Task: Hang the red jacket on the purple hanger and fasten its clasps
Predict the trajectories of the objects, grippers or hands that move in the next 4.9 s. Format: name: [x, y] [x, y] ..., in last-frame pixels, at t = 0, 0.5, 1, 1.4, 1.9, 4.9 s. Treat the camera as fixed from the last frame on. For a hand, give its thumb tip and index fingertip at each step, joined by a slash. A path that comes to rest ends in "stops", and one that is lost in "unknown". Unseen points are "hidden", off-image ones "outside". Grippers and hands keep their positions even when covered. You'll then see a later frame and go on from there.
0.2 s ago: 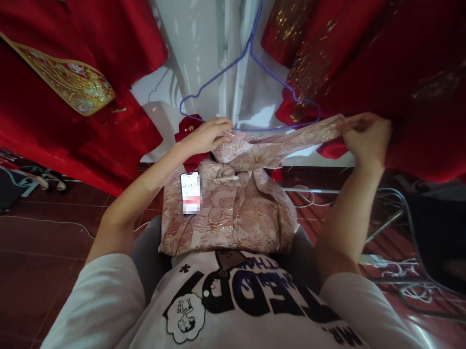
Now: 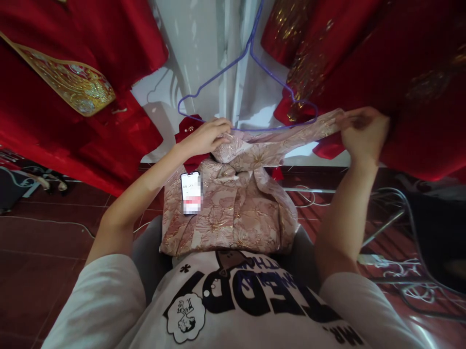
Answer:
red jacket: [192, 159] [192, 159] [192, 159] [192, 159] [192, 159] [255, 111]
left hand: [228, 140]/[229, 140] [229, 141]/[231, 141] [174, 112]/[172, 116] [177, 102]/[174, 109] [184, 92]/[181, 103] [211, 91]/[206, 97]
right hand: [336, 121]/[339, 119] [304, 93]/[300, 94] [297, 94]/[297, 97] stops

